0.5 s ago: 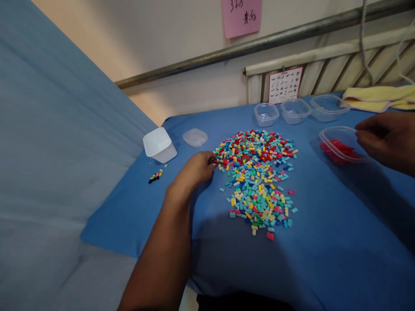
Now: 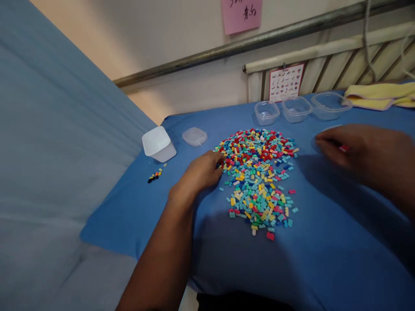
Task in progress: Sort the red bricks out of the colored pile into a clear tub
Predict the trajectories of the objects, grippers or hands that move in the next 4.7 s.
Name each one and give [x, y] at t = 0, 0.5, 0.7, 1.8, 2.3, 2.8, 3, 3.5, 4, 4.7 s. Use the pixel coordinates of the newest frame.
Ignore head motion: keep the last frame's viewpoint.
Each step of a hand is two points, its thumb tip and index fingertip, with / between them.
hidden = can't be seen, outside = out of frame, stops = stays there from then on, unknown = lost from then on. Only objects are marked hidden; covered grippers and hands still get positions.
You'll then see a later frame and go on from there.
left hand: [220, 169]/[225, 166] [219, 170]/[223, 168] [220, 170]/[224, 169] [277, 181]/[274, 174] [220, 159]/[222, 161] [221, 160]/[224, 159] [216, 158]/[220, 158] [268, 177]/[272, 174] [229, 161]/[232, 162] [228, 167]/[232, 165]
right hand: [322, 145]/[318, 143] [281, 185]/[276, 185] [280, 186]/[274, 187] [273, 173]/[271, 171] unknown

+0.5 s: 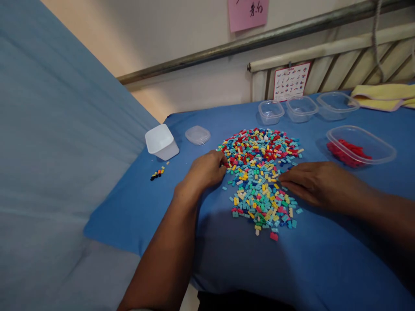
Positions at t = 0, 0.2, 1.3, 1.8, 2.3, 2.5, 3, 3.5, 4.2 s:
left hand: [222, 168]/[226, 167] [223, 168]/[227, 168] [282, 181]/[279, 174] [223, 158]/[225, 160] [224, 158]/[227, 158] [219, 156]/[223, 156] [273, 176]/[276, 173] [232, 160]/[236, 161] [231, 166]/[235, 164]
right hand: [285, 185]/[279, 185] [285, 186]/[278, 187] [279, 172]/[276, 170] unknown

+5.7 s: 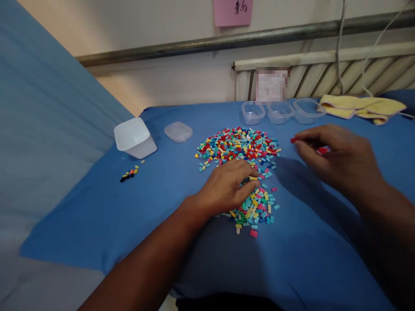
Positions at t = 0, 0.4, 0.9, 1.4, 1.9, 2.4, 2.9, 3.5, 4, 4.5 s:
pile of small multicolored bricks: [244, 173] [244, 172] [242, 173] [242, 174] [241, 175] [238, 178] [241, 181] [233, 175] stops
left hand: [261, 185]/[259, 182] [256, 186]/[260, 173] [256, 191]/[251, 167] [246, 190]/[238, 164] [246, 191]/[239, 166] [234, 209]/[227, 178] [244, 229]/[239, 191] [332, 308]/[351, 301] unknown
right hand: [295, 146]/[291, 142] [305, 143]/[301, 139] [249, 178]/[240, 155] [242, 212]/[232, 173] [237, 196]/[234, 165] [248, 232]/[238, 186] [259, 216]/[244, 189] [234, 177]/[231, 181] [225, 180]/[226, 184] [228, 179]/[230, 185]

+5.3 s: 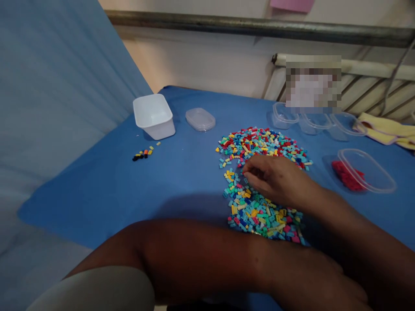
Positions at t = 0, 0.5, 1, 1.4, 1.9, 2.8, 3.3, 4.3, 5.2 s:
small red brick: [244, 172] [370, 154] hidden hidden hidden hidden hidden hidden hidden
left hand: outside [352, 309]/[342, 302] outside [403, 214]/[371, 219] outside outside/[307, 304] outside/[301, 303] outside/[301, 301] outside/[298, 296]
right hand: [249, 175]/[249, 178] [372, 160]/[372, 160] [340, 162]/[334, 160] [312, 178]/[305, 177] [302, 179]/[292, 177] [286, 173]/[277, 169] [293, 177]/[286, 175] [287, 176]/[284, 175] [334, 158]/[324, 151]

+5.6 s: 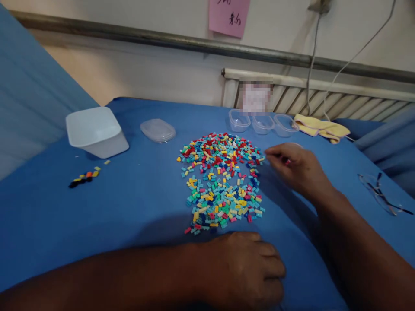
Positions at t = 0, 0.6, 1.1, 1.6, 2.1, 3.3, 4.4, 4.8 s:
left hand: [276, 303]/[266, 292] [273, 310]/[268, 297] [273, 310]/[269, 298] outside/[272, 299] [277, 302]/[266, 291] [274, 306]/[268, 295] stops
right hand: [269, 159]/[263, 157] [240, 176]/[236, 172] [232, 175]/[230, 177] [237, 168]/[235, 168] [301, 151]/[296, 149] [268, 167]/[257, 162] [261, 179]/[253, 179] [260, 184]/[254, 186]

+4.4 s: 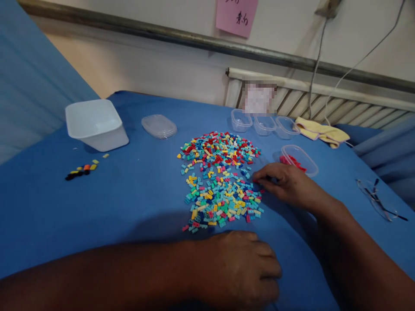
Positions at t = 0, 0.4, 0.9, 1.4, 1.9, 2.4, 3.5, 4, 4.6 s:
left hand: [269, 304]/[262, 294] [269, 305]/[262, 294] [269, 305]/[265, 293] [269, 304]/[265, 293] [268, 307]/[266, 294] [262, 308]/[265, 294] [264, 307]/[265, 294] stops
right hand: [261, 179]/[253, 179] [259, 184]/[254, 187] [252, 165]/[249, 164] [247, 165]/[240, 163] [250, 167]/[244, 166] [252, 166]/[247, 168] [251, 167]/[244, 154] [243, 179]/[240, 160] [243, 190]/[233, 179]

